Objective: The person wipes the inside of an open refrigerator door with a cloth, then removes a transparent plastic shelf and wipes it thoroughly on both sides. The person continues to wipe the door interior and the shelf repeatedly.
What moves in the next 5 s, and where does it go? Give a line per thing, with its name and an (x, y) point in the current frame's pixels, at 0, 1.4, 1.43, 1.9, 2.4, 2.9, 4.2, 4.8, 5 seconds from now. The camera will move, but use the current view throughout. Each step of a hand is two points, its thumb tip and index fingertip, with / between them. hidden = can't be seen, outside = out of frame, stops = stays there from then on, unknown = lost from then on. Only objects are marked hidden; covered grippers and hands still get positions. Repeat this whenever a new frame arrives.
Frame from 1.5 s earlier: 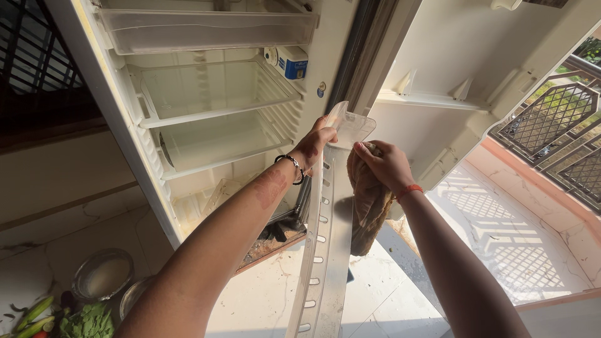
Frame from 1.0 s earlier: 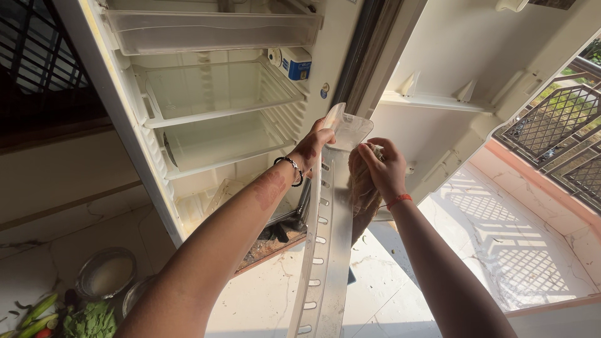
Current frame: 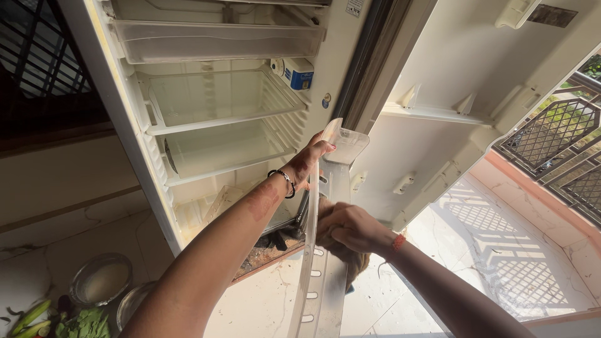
yellow-brown cloth: (343, 246) (365, 199) (341, 190) (323, 229) (328, 186) (319, 244) (317, 223) (390, 180) (358, 172)
left hand: (332, 148)/(327, 132) (334, 130)/(336, 128) (332, 132)/(334, 128) (320, 150)/(321, 133) (327, 147)/(330, 133) (315, 145)/(320, 146) (313, 151)/(317, 136) (323, 144)/(330, 138) (322, 145)/(331, 130)
right hand: (338, 231)/(319, 233) (322, 195)/(332, 165) (320, 200)/(328, 169) (322, 249)/(319, 220) (337, 189)/(332, 167) (314, 225)/(318, 197) (313, 244)/(307, 205) (406, 165)/(393, 155) (371, 152)/(344, 152)

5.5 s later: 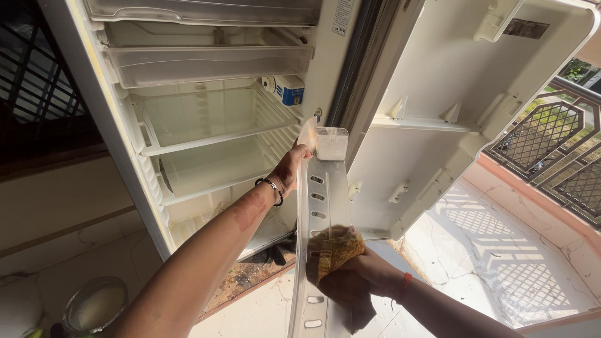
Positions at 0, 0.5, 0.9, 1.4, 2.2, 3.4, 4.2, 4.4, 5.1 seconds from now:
transparent plastic fridge door shelf: (324, 239) (324, 243) (317, 242) (327, 238) (316, 241) (308, 180) (301, 195) (310, 201) (299, 233)
yellow-brown cloth: (338, 268) (335, 179) (331, 261) (347, 170) (341, 248) (347, 163) (431, 183) (405, 190) (372, 203)
left hand: (308, 151)/(314, 156) (313, 155)/(321, 142) (301, 153)/(303, 162) (304, 150)/(311, 132) (298, 136)/(303, 124) (310, 142)/(309, 146) (320, 178)/(318, 176) (326, 186)/(324, 184) (329, 198)/(331, 185)
right hand: (335, 256)/(324, 244) (335, 172)/(323, 167) (327, 254)/(317, 244) (341, 163)/(330, 157) (335, 246)/(329, 229) (347, 148)/(349, 140) (437, 170)/(422, 159) (404, 183)/(404, 165) (381, 184)/(388, 160)

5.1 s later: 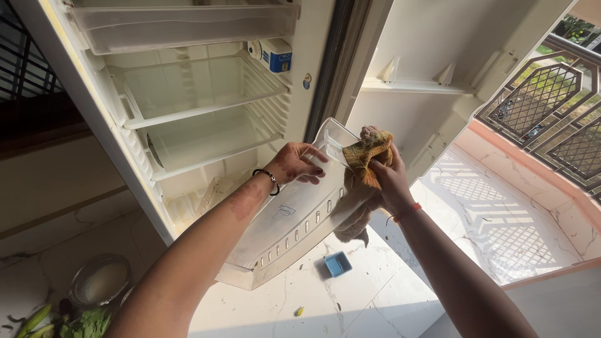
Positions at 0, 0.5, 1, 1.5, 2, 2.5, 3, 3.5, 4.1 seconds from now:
yellow-brown cloth: (362, 178) (351, 204) (353, 231) (320, 218) (355, 237) (319, 240) (335, 240) (312, 222) (352, 227)
left hand: (319, 175)/(321, 162) (309, 160)/(318, 159) (294, 169)/(304, 160) (320, 168)/(322, 166) (296, 175)/(311, 167) (308, 177)/(318, 173) (295, 174)/(304, 169) (299, 167)/(312, 163) (302, 174)/(311, 170)
right hand: (372, 159)/(379, 134) (362, 171)/(363, 145) (372, 204)/(357, 190) (315, 211)/(314, 193) (370, 203)/(364, 184) (331, 216)/(313, 186) (343, 204)/(330, 193) (321, 224)/(307, 191) (340, 197)/(332, 180)

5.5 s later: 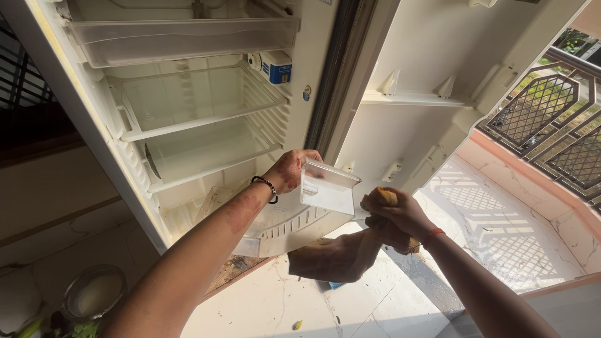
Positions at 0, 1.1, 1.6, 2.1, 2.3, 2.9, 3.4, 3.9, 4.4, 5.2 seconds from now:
transparent plastic fridge door shelf: (295, 212) (320, 190) (306, 193) (314, 207) (316, 203) (318, 197) (317, 190) (345, 208) (364, 172) (360, 174)
yellow-brown cloth: (355, 246) (325, 209) (351, 268) (313, 183) (342, 212) (338, 217) (346, 209) (377, 249) (340, 173) (377, 191)
left hand: (310, 179)/(321, 168) (299, 140)/(312, 164) (298, 147)/(294, 165) (313, 145)/(315, 154) (306, 138)/(312, 162) (305, 125)/(310, 157) (284, 113)/(289, 151) (294, 147)/(283, 163) (305, 145)/(298, 153) (314, 152)/(298, 174)
right hand: (368, 208)/(369, 195) (355, 166)/(350, 155) (370, 201)/(362, 206) (321, 146)/(312, 142) (328, 156)/(322, 153) (339, 191)/(335, 172) (338, 177)/(332, 169) (356, 180)/(358, 174) (303, 178)/(313, 150) (314, 175)/(323, 151)

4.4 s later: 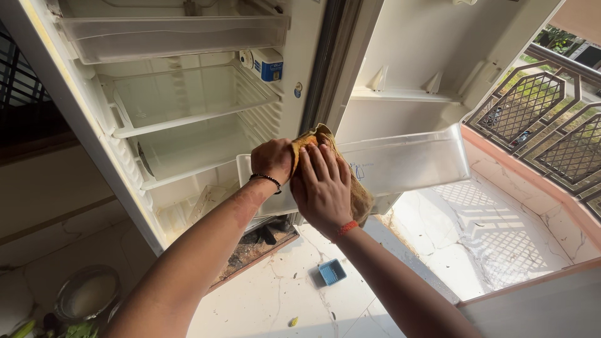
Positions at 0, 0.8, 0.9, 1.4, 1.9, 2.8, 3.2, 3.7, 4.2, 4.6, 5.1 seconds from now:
transparent plastic fridge door shelf: (357, 173) (353, 174) (349, 173) (337, 173) (346, 152) (336, 170) (352, 178) (329, 184) (314, 197) (312, 190) (292, 198)
yellow-brown cloth: (333, 174) (369, 191) (368, 194) (382, 203) (314, 201) (380, 187) (363, 216) (411, 171) (421, 235) (383, 218) (373, 228)
left hand: (299, 147)/(293, 154) (308, 153)/(292, 175) (306, 154)/(288, 175) (301, 165)/(276, 184) (300, 150)/(281, 170) (299, 162)/(273, 176) (316, 169)/(292, 181) (294, 175)/(267, 188) (264, 178)/(231, 192) (256, 176)/(231, 194) (316, 159)/(299, 183)
right hand: (297, 178)/(306, 151) (308, 176)/(317, 153) (305, 178)/(312, 154) (434, 120)/(440, 121) (294, 198)/(293, 184) (401, 144)/(402, 137) (314, 182)/(317, 165) (436, 142)/(439, 140) (446, 148)/(411, 155) (414, 152)/(404, 150) (387, 143)/(375, 147)

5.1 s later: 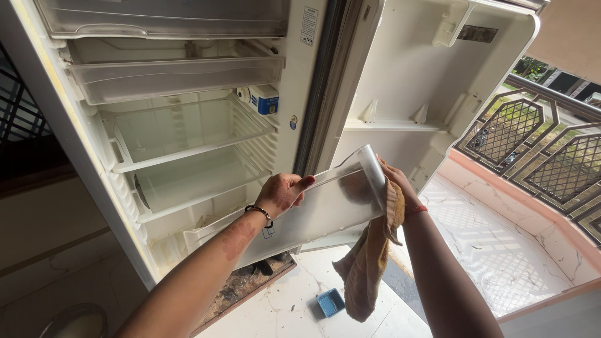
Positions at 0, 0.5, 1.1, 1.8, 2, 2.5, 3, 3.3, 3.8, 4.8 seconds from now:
transparent plastic fridge door shelf: (291, 216) (272, 232) (266, 228) (271, 226) (272, 227) (267, 211) (297, 225) (298, 237) (287, 225) (281, 213)
yellow-brown cloth: (371, 244) (359, 179) (342, 226) (345, 212) (351, 229) (335, 245) (319, 280) (330, 269) (302, 183) (335, 244)
left hand: (314, 178)/(298, 201) (322, 178)/(301, 196) (312, 176)/(293, 200) (290, 174)/(276, 204) (283, 177)/(266, 206) (257, 161)/(243, 193) (284, 167)/(277, 194) (297, 144)/(292, 169) (290, 154)/(297, 163) (285, 152)/(272, 173)
right hand: (381, 162)/(370, 165) (329, 181)/(346, 155) (348, 177)/(357, 156) (366, 150)/(355, 152) (357, 160)/(343, 166) (374, 199)/(362, 198) (333, 182)/(321, 185) (343, 172)/(329, 182) (305, 215)/(308, 179) (379, 184)/(365, 189)

